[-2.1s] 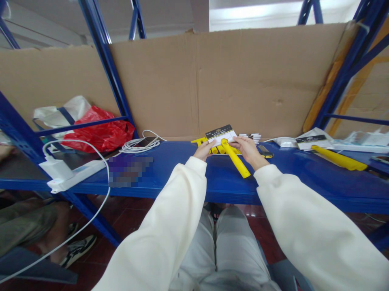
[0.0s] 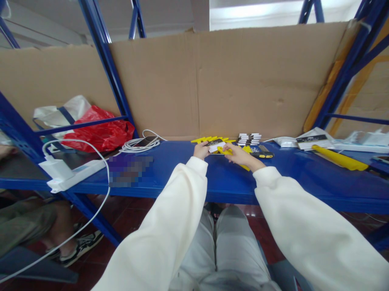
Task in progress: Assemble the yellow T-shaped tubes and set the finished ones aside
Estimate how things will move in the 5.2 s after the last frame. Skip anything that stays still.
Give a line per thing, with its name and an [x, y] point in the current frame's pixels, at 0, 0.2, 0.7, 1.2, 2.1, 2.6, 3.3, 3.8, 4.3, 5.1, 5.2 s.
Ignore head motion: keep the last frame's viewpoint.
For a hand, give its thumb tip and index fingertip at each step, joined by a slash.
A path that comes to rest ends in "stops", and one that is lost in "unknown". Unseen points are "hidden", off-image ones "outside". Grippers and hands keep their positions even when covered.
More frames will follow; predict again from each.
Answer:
yellow scraper with black-and-white card sleeve: [229, 154] [230, 154] [232, 151] [265, 140] hidden hidden [328, 152] stops
yellow T-shaped tube handle: hidden hidden hidden [200, 145] [200, 145] [200, 145] [200, 145] [200, 145] [198, 145] [213, 136] [216, 135]
left hand: [212, 149]/[210, 137] [213, 149]/[210, 139] [209, 145]/[204, 137] [211, 147]/[215, 142] [223, 157]/[229, 155] [224, 160]/[230, 158] [223, 157]/[229, 157] [207, 153]/[204, 143] [201, 154]/[203, 150] unknown
right hand: [222, 157]/[221, 151] [224, 155]/[217, 152] [225, 151]/[220, 142] [258, 142]/[255, 131] unknown

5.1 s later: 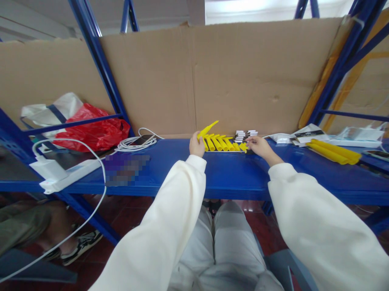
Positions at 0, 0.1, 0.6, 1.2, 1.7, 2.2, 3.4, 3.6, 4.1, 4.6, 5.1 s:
yellow T-shaped tube handle: [211, 133] [213, 132] [228, 139] [227, 145] [221, 142] [209, 149] [212, 153] stops
black and yellow screwdriver: [256, 149] [256, 149] [256, 149] [256, 149] [256, 149] hidden [259, 153] [273, 153] stops
right hand: [247, 144]/[243, 141] [246, 143]/[243, 140] [246, 134]/[244, 139] [243, 138]/[242, 141] [229, 139]/[235, 145] [242, 145]/[241, 148] [254, 147]/[254, 146] [256, 144]/[264, 145] [256, 143]/[266, 145] [254, 142]/[264, 144] [253, 142]/[263, 143]

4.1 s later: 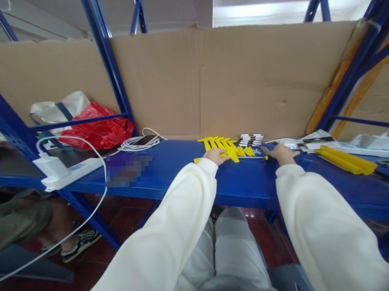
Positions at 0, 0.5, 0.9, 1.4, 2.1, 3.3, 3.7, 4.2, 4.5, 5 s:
metal scraper blade: [266, 151] [265, 149] [265, 149] [238, 138] [229, 147] [233, 149] [235, 154] [240, 157] [241, 157] [234, 150]
left hand: [228, 157]/[226, 152] [228, 157]/[226, 152] [228, 158]/[226, 153] [227, 156]/[224, 151] [224, 153]/[221, 148] [224, 154]/[226, 146] [225, 155]/[232, 151] [227, 156]/[237, 153] [226, 157]/[240, 154] [226, 153]/[232, 149]
right hand: [262, 147]/[273, 150] [260, 147]/[271, 149] [259, 146]/[270, 148] [241, 141]/[246, 146] [228, 152]/[235, 156] [230, 153]/[235, 155] [232, 154]/[236, 155] [231, 147]/[239, 150] [231, 146]/[240, 149] [254, 149]/[251, 151]

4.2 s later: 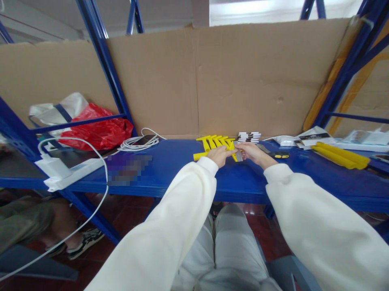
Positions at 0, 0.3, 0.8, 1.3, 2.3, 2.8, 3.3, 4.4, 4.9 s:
metal scraper blade: [238, 154] [239, 154] [232, 148] [232, 149] [233, 149] [232, 149] [232, 149] hidden hidden
small yellow clamp plate: [250, 149] [250, 149] [250, 149] [250, 149] [250, 149] [253, 145] [257, 142] [237, 150] [234, 152]
left hand: [225, 154]/[235, 151] [224, 155]/[238, 152] [224, 151]/[230, 147] [224, 151]/[230, 148] [224, 152]/[230, 148] [224, 152]/[230, 147] [224, 152]/[229, 146] [226, 155]/[226, 147] [226, 155]/[226, 147]
right hand: [228, 145]/[236, 148] [229, 145]/[237, 147] [251, 147]/[249, 149] [249, 150]/[253, 151] [251, 150]/[254, 149] [258, 138]/[257, 139] [261, 135]/[260, 134] [228, 145]/[236, 146] [226, 146]/[235, 149]

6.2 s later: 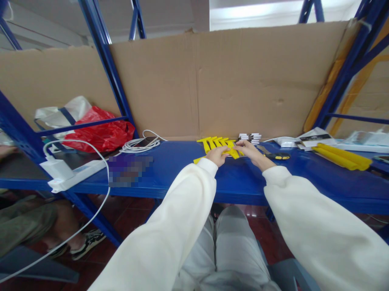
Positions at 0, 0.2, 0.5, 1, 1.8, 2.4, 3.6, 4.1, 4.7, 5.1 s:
metal scraper blade: hidden hidden hidden hidden [235, 152] [235, 152] [235, 152] [240, 159] stops
small yellow clamp plate: [234, 152] [233, 151] [233, 151] [233, 153] [232, 154] [233, 154] [233, 154] [237, 159] stops
left hand: [226, 154]/[230, 150] [224, 152]/[229, 149] [224, 152]/[229, 149] [226, 153]/[231, 148] [225, 155]/[231, 150] [225, 156]/[231, 151] [226, 157]/[232, 152] [229, 159]/[236, 155] stops

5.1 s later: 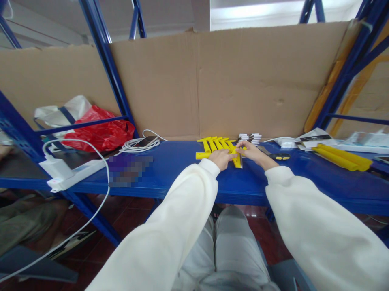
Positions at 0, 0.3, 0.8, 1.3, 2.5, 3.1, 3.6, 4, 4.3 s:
small yellow clamp plate: [238, 160] [239, 156] [234, 152] [234, 152] [232, 150] stops
left hand: [229, 158]/[236, 155] [229, 155]/[236, 152] [225, 153]/[231, 148] [225, 154]/[229, 145] [223, 153]/[229, 144] stops
right hand: [232, 149]/[238, 148] [235, 144]/[239, 143] [230, 150]/[233, 152] [230, 150]/[234, 152] [231, 146]/[235, 150] [259, 154]/[256, 149] [260, 153]/[257, 152] stops

